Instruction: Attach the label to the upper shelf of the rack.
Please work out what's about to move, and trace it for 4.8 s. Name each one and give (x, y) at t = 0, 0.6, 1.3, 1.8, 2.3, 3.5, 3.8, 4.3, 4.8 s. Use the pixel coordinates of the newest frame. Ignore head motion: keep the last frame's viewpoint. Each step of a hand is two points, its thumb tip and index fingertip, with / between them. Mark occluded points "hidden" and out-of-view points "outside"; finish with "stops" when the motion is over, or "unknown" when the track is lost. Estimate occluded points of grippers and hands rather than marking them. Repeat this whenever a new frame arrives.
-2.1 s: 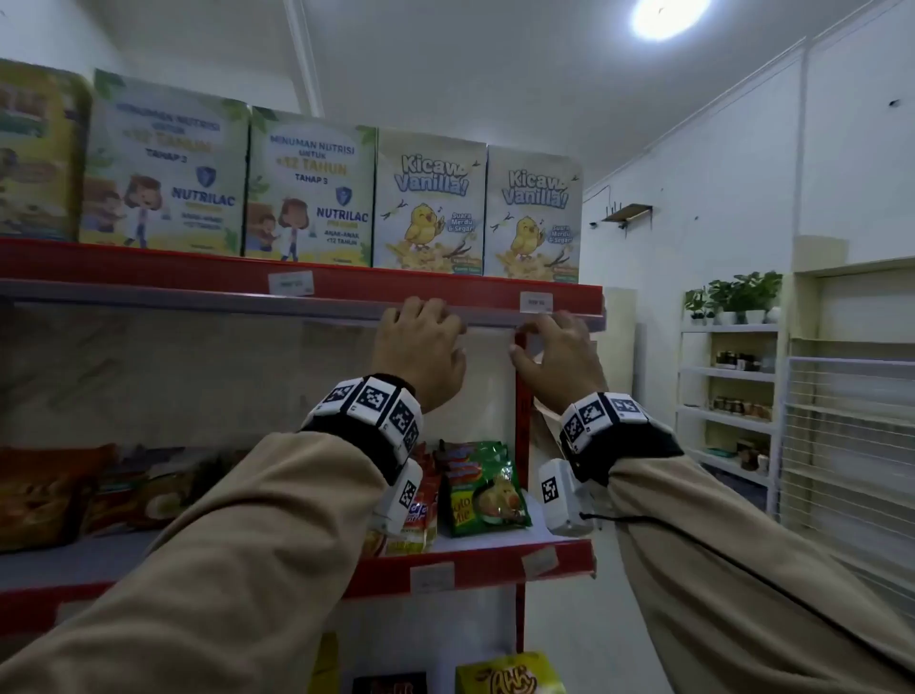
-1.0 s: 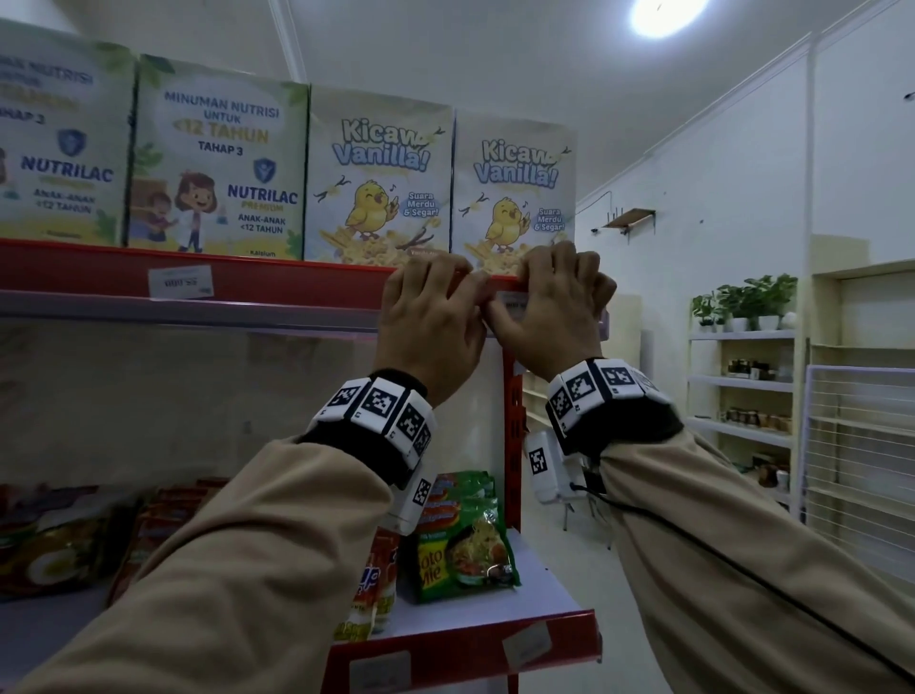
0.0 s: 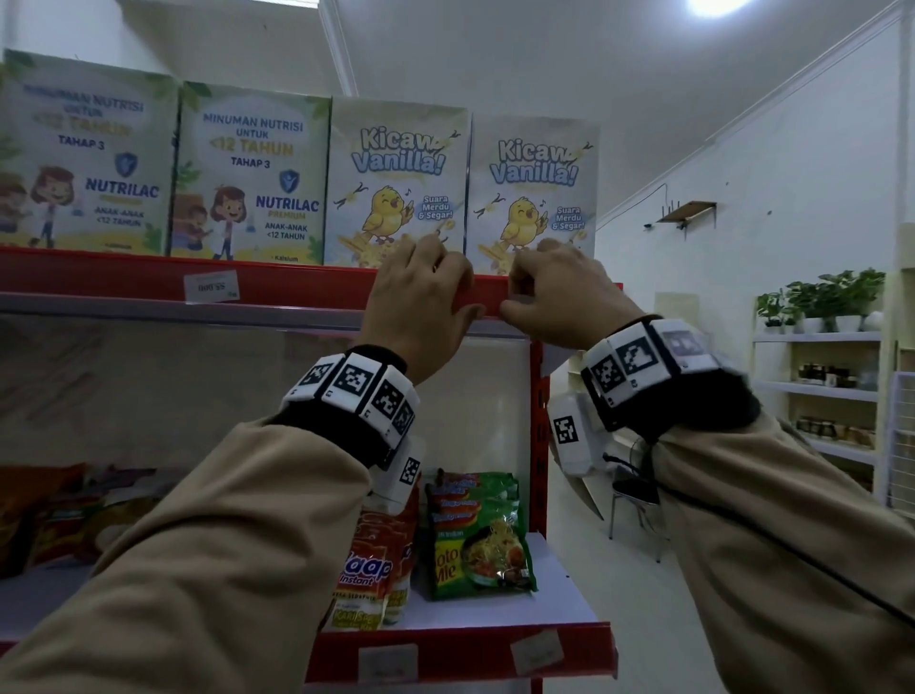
small white price label: hidden (495, 258) (474, 270) (450, 269) (461, 287) hidden hidden (458, 300) (458, 300)
left hand: (482, 304)/(460, 277) (469, 263)/(460, 259) (468, 287)/(452, 266) (441, 282)/(420, 269) (445, 280)/(434, 265) (384, 287)/(391, 267) (290, 286)/(291, 260) (165, 294)/(177, 255) (172, 291)/(161, 250)
right hand: (500, 299)/(515, 293) (512, 244)/(518, 237) (491, 252)/(485, 246) (471, 263)/(467, 258) (473, 288)/(478, 279) (422, 300)/(427, 271) (340, 294)/(357, 269) (210, 290)/(255, 250) (203, 292)/(210, 262)

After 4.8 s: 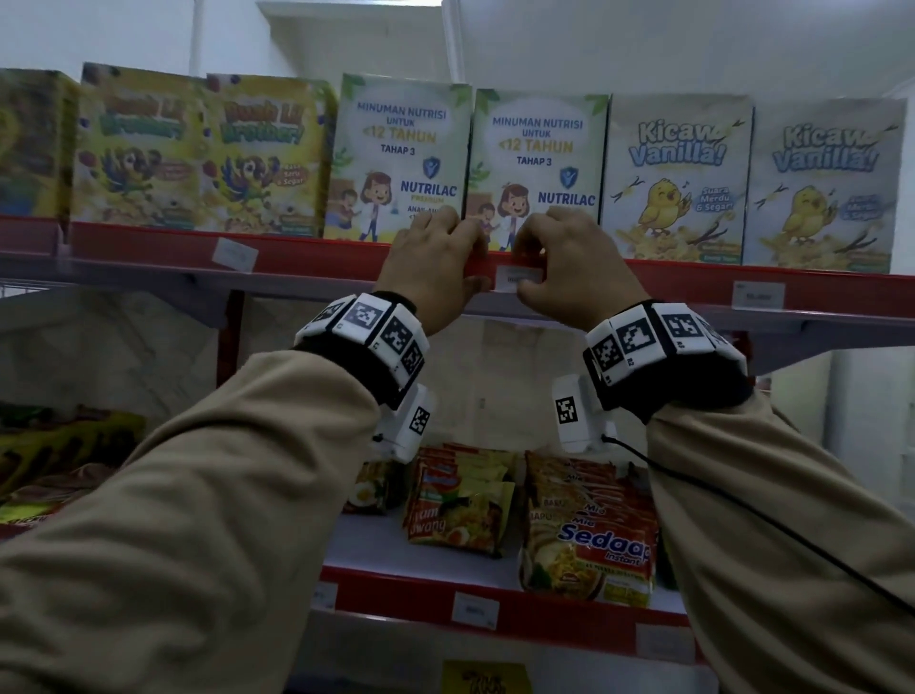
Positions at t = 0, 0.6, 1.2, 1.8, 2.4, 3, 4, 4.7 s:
small white price label: (518, 278) (509, 262) (480, 240) (467, 232) (458, 255) (456, 269) (456, 276) (468, 274)
left hand: (486, 281)/(476, 244) (484, 278)/(478, 242) (465, 237)/(460, 244) (440, 270)/(431, 243) (439, 249)/(438, 242) (437, 252)/(434, 247) (430, 255)/(427, 245) (257, 243)/(264, 225)
right hand: (521, 282)/(525, 254) (506, 259)/(513, 251) (480, 249)/(495, 233) (482, 228)/(487, 223) (466, 250)/(463, 239) (468, 254)/(472, 254) (465, 266)/(469, 243) (307, 260)/(341, 243)

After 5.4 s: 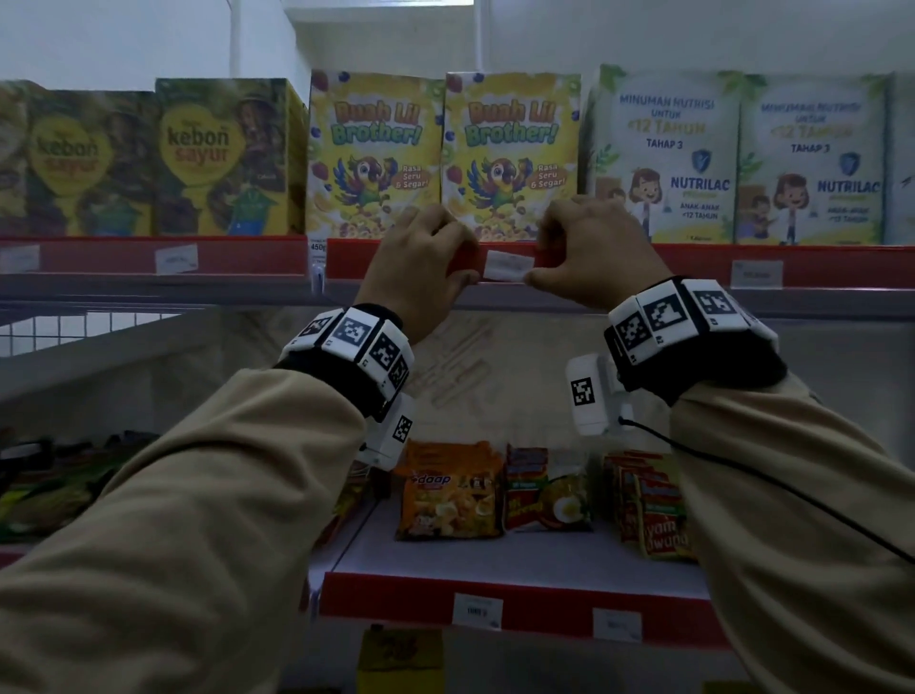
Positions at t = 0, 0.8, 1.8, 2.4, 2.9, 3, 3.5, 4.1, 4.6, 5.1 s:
small white price label: (508, 266) hidden (485, 240) (438, 236) (445, 253) (443, 255) (443, 266) (441, 270) (440, 269) (447, 268)
left hand: (473, 273)/(465, 240) (471, 267)/(464, 241) (478, 242)/(461, 232) (424, 252)/(415, 222) (426, 240)/(416, 235) (426, 242)/(418, 236) (424, 239)/(419, 240) (421, 244)/(415, 234) (404, 257)/(404, 241) (266, 251)/(272, 239)
right hand: (526, 270)/(545, 243) (490, 255)/(494, 247) (496, 217)/(490, 214) (452, 225)/(451, 218) (457, 252)/(459, 243) (456, 252)/(458, 245) (454, 254)/(458, 248) (457, 256)/(462, 239) (461, 259)/(475, 246) (317, 254)/(326, 239)

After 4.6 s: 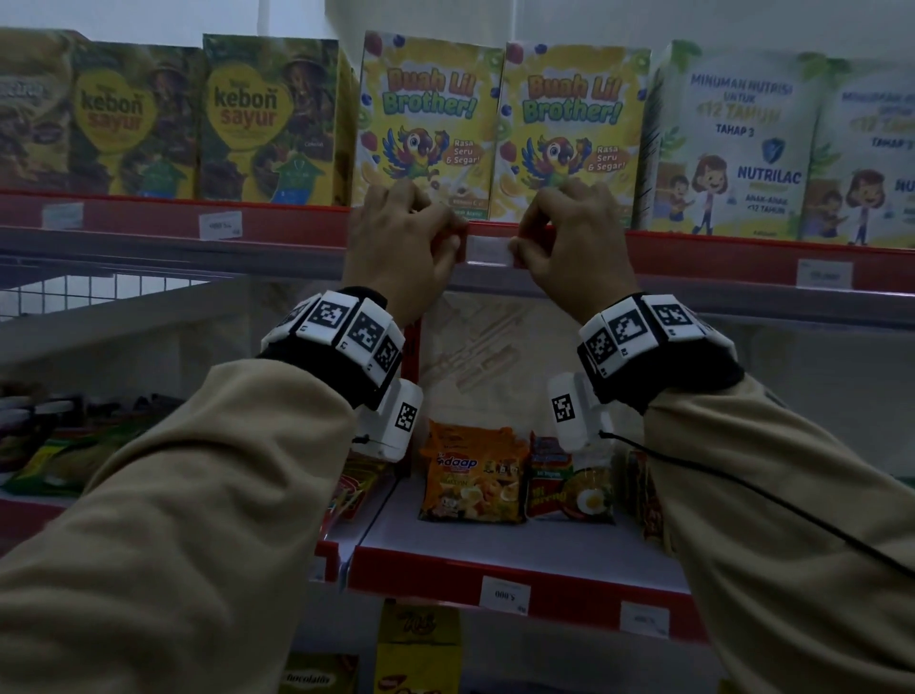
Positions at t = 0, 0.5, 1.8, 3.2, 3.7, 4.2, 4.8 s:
small white price label: (220, 225) (220, 225) hidden (236, 231) (235, 213) (252, 154) (231, 202)
left hand: (457, 236)/(455, 220) (314, 222)/(319, 210) (252, 239)/(255, 201) (187, 229)/(199, 196) (188, 225)/(186, 191) (186, 190)/(194, 192) (182, 198)/(188, 199)
right hand: (513, 241)/(529, 228) (366, 228)/(375, 212) (292, 233)/(329, 210) (211, 219)/(219, 207) (209, 212)/(214, 209) (228, 164)/(222, 148) (194, 192)/(198, 184)

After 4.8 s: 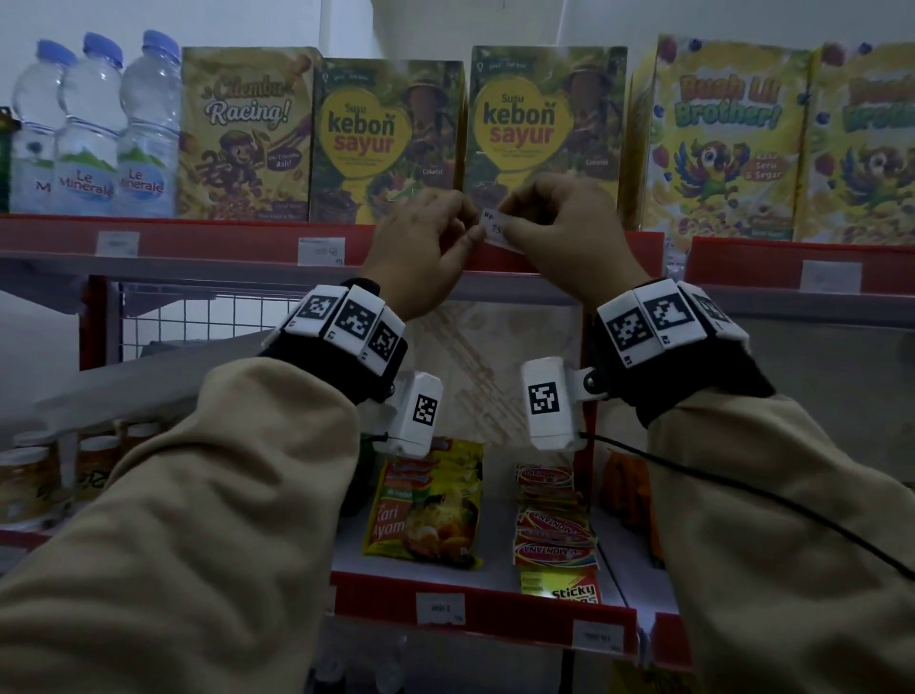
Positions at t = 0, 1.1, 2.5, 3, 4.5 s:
small white price label: (499, 229) (445, 246) hidden hidden hidden
small white price label: (320, 252) (320, 252) (320, 252) (320, 252) (311, 196)
left hand: (479, 227)/(470, 228) (429, 231)/(432, 227) (341, 241)/(342, 214) (273, 259)/(286, 223) (265, 205)/(281, 214)
right hand: (501, 221)/(501, 212) (460, 239)/(460, 233) (369, 253)/(385, 228) (322, 254)/(334, 229) (302, 206)/(304, 189)

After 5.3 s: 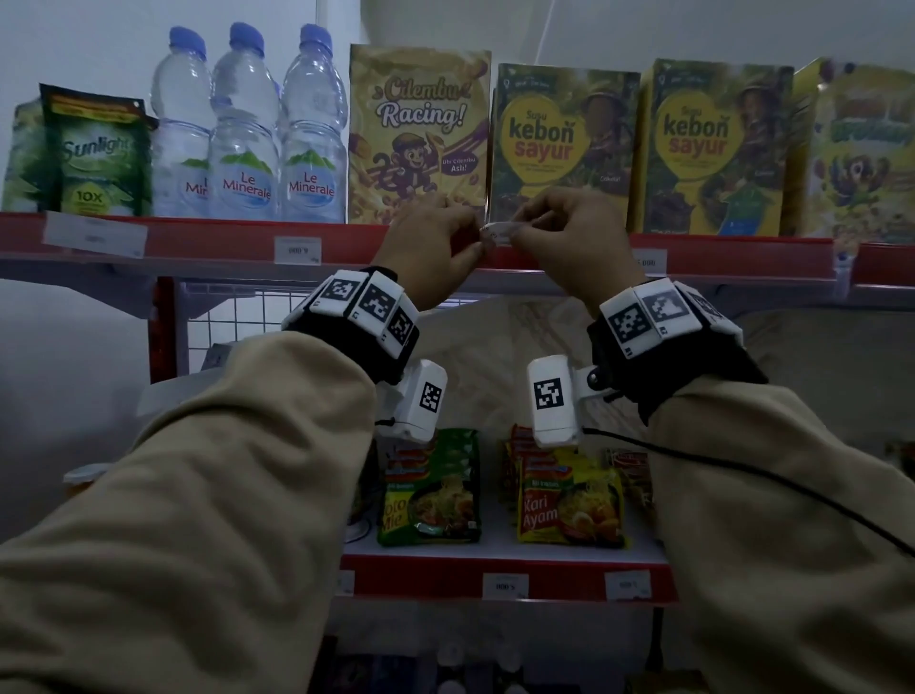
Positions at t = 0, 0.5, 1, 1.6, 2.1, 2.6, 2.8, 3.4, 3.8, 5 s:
small white price label: (500, 232) (448, 210) (425, 230) (422, 245) (417, 252) (414, 255) (412, 254) (415, 250) (417, 247) hidden
small white price label: (297, 250) (297, 250) (297, 250) (297, 250) (297, 250) (297, 250) (297, 250) (297, 250) (297, 250) (265, 210)
left hand: (489, 245)/(476, 236) (429, 257)/(421, 220) (406, 227)/(403, 219) (404, 232)/(409, 222) (405, 225)/(407, 218) (405, 230)/(401, 218) (403, 230)/(400, 220) (301, 261)/(288, 212) (273, 258)/(266, 216) (242, 200)/(252, 202)
right hand: (506, 227)/(511, 227) (467, 203)/(467, 203) (438, 230)/(437, 220) (441, 243)/(439, 229) (437, 244)/(440, 235) (438, 245)/(442, 222) (429, 251)/(430, 224) (316, 254)/(340, 221) (287, 252)/(308, 228) (255, 206)/(271, 181)

